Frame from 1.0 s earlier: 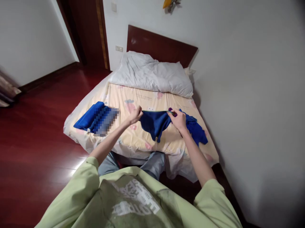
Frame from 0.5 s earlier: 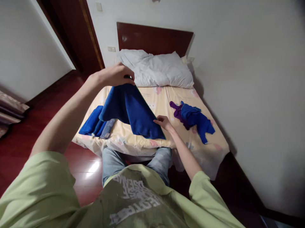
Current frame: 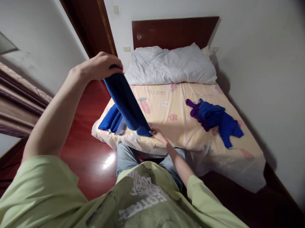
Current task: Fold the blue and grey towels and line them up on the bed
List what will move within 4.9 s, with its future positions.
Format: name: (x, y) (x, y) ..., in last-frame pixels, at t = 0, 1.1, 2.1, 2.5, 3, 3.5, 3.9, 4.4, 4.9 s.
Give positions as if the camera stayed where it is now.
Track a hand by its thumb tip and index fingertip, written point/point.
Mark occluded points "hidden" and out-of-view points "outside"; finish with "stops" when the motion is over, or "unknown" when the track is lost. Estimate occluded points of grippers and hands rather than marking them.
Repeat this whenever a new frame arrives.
blue towel with green trim: (128, 105) (166, 107) (170, 93) (170, 106) (162, 129) (162, 127) (161, 130) (161, 130) (161, 127)
left hand: (122, 69)/(122, 70) (121, 80)/(122, 81) (133, 74)/(132, 74) (130, 108)/(133, 106) (128, 140)/(133, 138) (133, 124)/(133, 124) (141, 110)/(142, 110) (141, 109)/(140, 110) (138, 105)/(138, 105)
right hand: (148, 130)/(150, 134) (234, 100)/(237, 102) (224, 83)/(226, 82) (216, 118)/(213, 118) (195, 151)/(191, 150) (203, 133)/(199, 131) (189, 116)/(186, 114) (187, 116)/(188, 117) (189, 110)/(189, 111)

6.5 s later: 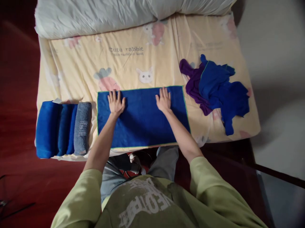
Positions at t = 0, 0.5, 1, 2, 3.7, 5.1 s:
left hand: (126, 98)/(120, 91) (116, 109)/(110, 100) (111, 136)/(105, 127) (122, 172)/(125, 169) unknown
right hand: (157, 95)/(160, 88) (172, 100)/(177, 92) (181, 124)/(184, 115) (148, 159)/(148, 159) (144, 147)/(143, 145) (154, 154)/(151, 150)

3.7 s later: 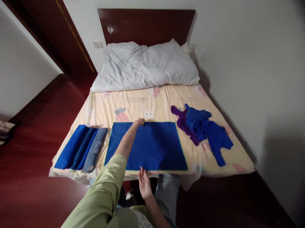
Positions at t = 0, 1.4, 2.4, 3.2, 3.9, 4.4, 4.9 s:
blue towel with green trim: (146, 145) (148, 145) (141, 151) (140, 150) (139, 124) (140, 147) (140, 149)
right hand: (144, 170)/(143, 169) (152, 175)/(149, 172) (195, 149)/(194, 154) (190, 140)/(192, 145) (185, 134)/(182, 135) (165, 172)/(165, 172) (168, 169)/(170, 172)

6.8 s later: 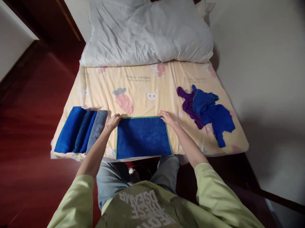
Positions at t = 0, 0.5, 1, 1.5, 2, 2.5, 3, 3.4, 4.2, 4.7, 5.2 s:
blue towel with green trim: (143, 137) (143, 136) (143, 136) (142, 136) (143, 135) (143, 136) (143, 125) stops
left hand: (120, 119)/(122, 120) (120, 119)/(121, 120) (119, 120)/(121, 121) (119, 118)/(121, 118) (123, 120)/(122, 118) (121, 117)/(121, 118) (126, 109)/(127, 104) (133, 116)/(131, 110) (128, 148)/(126, 138) (128, 155)/(125, 145) (126, 153)/(124, 144)
right hand: (161, 118)/(158, 117) (161, 119)/(159, 118) (161, 118)/(159, 118) (161, 116)/(160, 116) (160, 118)/(160, 116) (159, 116)/(161, 115) (158, 109)/(157, 106) (154, 114)/(156, 108) (162, 140)/(163, 131) (160, 148)/(160, 139) (158, 148)/(162, 140)

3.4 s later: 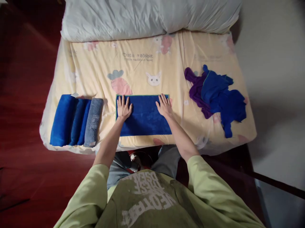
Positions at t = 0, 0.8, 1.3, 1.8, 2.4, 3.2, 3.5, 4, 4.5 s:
left hand: (132, 105)/(129, 98) (127, 141)/(126, 129) (128, 146)/(125, 137) (126, 144)/(123, 136) (126, 146)/(123, 137) (127, 146)/(123, 137) (126, 145)/(124, 137) (121, 141)/(122, 135) (116, 138)/(121, 133)
right hand: (156, 103)/(158, 95) (165, 131)/(166, 121) (161, 139)/(162, 130) (160, 139)/(164, 131) (153, 145)/(153, 141) (143, 136)/(140, 132) (143, 135)/(140, 131) (149, 135)/(148, 134) (170, 137)/(169, 130)

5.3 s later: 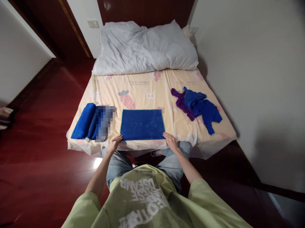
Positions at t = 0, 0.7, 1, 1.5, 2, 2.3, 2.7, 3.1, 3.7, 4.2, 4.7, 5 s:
left hand: (119, 142)/(123, 138) (119, 136)/(121, 135) (120, 133)/(120, 133) (120, 130)/(120, 130) (120, 130)/(120, 130) (120, 130)/(121, 130) (121, 130)/(121, 130) (120, 129)/(121, 129) (121, 128)/(121, 129) (123, 134)/(127, 130) stops
right hand: (167, 138)/(161, 135) (167, 136)/(163, 134) (165, 131)/(164, 131) (165, 129)/(165, 131) (164, 128)/(165, 131) (164, 128)/(165, 131) (164, 127)/(164, 130) (164, 127)/(163, 130) (164, 127)/(164, 130) (164, 133)/(159, 130) stops

